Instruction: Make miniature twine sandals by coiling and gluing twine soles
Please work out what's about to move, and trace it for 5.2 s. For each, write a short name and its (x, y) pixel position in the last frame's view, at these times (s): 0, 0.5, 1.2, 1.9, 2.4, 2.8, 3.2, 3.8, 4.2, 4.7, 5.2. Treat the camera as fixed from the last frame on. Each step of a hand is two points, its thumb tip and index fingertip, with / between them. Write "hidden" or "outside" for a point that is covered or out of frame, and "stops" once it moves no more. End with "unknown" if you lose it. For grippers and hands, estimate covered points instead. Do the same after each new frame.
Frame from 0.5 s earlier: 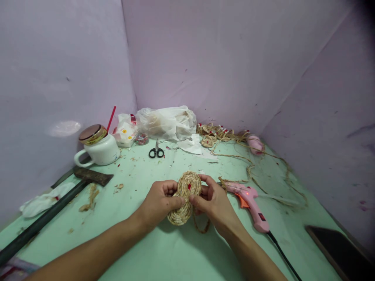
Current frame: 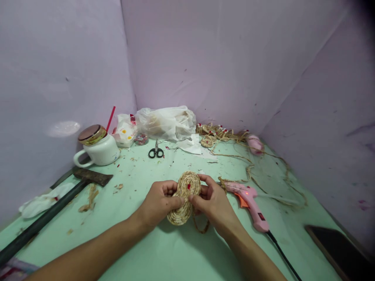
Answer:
coiled twine sole with trailing strand: (185, 198) (185, 198) (185, 198) (185, 198) (185, 198) (181, 188) (182, 210) (173, 177) (184, 192) (186, 197) (187, 199)
pink hot glue gun: (248, 198) (248, 198) (248, 198) (248, 198) (248, 198) (248, 198) (248, 198) (248, 198) (245, 194) (235, 201) (228, 202)
left hand: (189, 202)/(186, 197) (190, 202)/(187, 197) (189, 202)/(186, 197) (189, 202)/(186, 197) (189, 203)/(187, 198) (188, 195)/(185, 186) (180, 197)/(179, 191) (170, 178)/(169, 177) (181, 188)/(177, 189) (183, 195)/(183, 195) (182, 199)/(186, 198)
right hand: (187, 196)/(192, 178) (187, 196)/(192, 178) (188, 196)/(192, 178) (188, 197)/(192, 178) (187, 197)/(190, 179) (185, 198)/(188, 179) (196, 213)/(183, 186) unknown

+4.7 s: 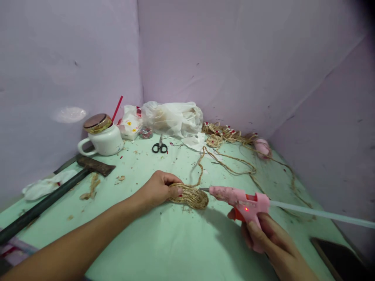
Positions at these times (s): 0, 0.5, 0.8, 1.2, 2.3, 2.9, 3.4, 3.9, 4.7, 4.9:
pink hot glue gun: (246, 207) (239, 207) (236, 205) (236, 207) (243, 208) (251, 211) (254, 213) (257, 217) (259, 221) (259, 222)
right hand: (247, 219)/(236, 226) (239, 217)/(228, 222) (235, 217)/(225, 222) (235, 220)/(227, 224) (241, 221)/(232, 225) (248, 222)/(239, 228) (254, 225)/(243, 230) (258, 229)/(248, 233) (262, 233)/(253, 240) (263, 235)/(255, 244)

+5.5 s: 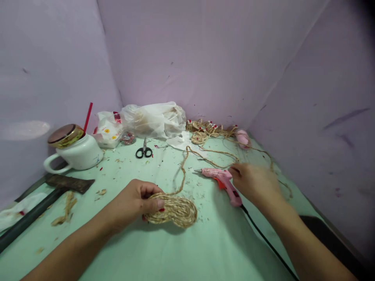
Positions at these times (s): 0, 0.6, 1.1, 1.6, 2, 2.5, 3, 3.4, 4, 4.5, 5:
coiled twine sole with trailing strand: (172, 210) (166, 215) (171, 222) (174, 223) (176, 227) (177, 225) stops
left hand: (167, 205)/(164, 208) (162, 210)/(161, 215) (169, 214)/(166, 220) (166, 218)/(169, 203) (166, 233)/(177, 212) (165, 231)/(176, 220) (165, 231)/(176, 221) (166, 227)/(175, 219) (166, 226)/(178, 215) (167, 224)/(178, 212) (168, 224)/(178, 215)
right hand: (224, 173)/(224, 179) (192, 192)/(182, 197) (197, 205)/(187, 207) (201, 212)/(188, 212) (202, 213)/(189, 204) (202, 216)/(189, 207) (207, 218)/(202, 220) (207, 224)/(201, 224) (209, 229)/(198, 222) (210, 229)/(205, 234) (204, 240)/(200, 239)

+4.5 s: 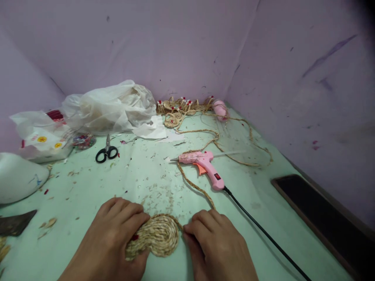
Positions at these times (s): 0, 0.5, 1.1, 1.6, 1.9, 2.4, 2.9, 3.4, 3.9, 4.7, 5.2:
coiled twine sole with trailing strand: (153, 236) (153, 236) (153, 238) (153, 239) (154, 237) (155, 238) (153, 239) (150, 241) (148, 238) (149, 239) (120, 221)
left hand: (140, 239)/(151, 220) (139, 240)/(151, 224) (141, 247)/(149, 237) (141, 252)/(149, 240) (141, 257)/(149, 238) (139, 255)/(145, 240) (141, 256)/(143, 242) (141, 258)/(144, 240) (138, 255)/(141, 246) (139, 257)/(143, 245) (109, 236)/(111, 215)
right hand: (191, 228)/(185, 236) (187, 241)/(181, 242) (178, 244)/(179, 254) (190, 249)/(182, 240) (170, 244)/(163, 216) (171, 252)/(164, 214) (164, 246)/(157, 197) (165, 246)/(150, 205) (159, 251)/(141, 225) (158, 253)/(142, 229) (204, 242)/(213, 253)

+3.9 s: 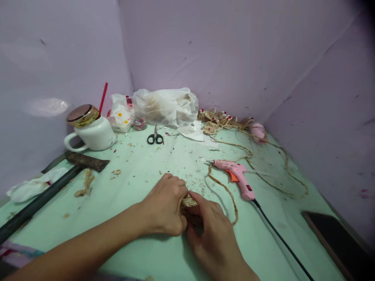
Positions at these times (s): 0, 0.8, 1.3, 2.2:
coiled twine sole with trailing strand: (189, 206) (189, 207) (177, 184) (197, 196)
left hand: (179, 215)/(182, 210) (180, 216)/(183, 210) (169, 191)/(172, 178) (185, 191)/(179, 168)
right hand: (194, 220)/(188, 194) (193, 221)/(188, 197) (251, 213)/(266, 216) (199, 191)/(197, 185)

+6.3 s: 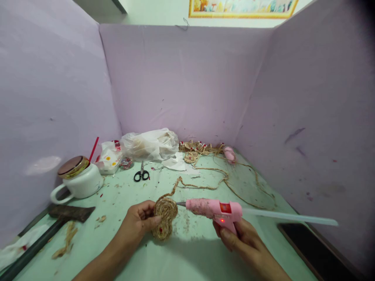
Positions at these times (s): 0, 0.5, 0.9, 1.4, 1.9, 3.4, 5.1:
pink hot glue gun: (221, 213) (220, 214) (219, 216) (222, 214) (217, 216) (216, 218) (211, 224)
left hand: (165, 218)/(163, 216) (165, 216)/(163, 213) (165, 215)/(164, 210) stops
right hand: (219, 228)/(219, 235) (220, 228)/(217, 232) (220, 232)/(208, 222) (221, 229)/(212, 225) (219, 232)/(208, 226) (217, 233)/(211, 234) (214, 240)/(201, 225)

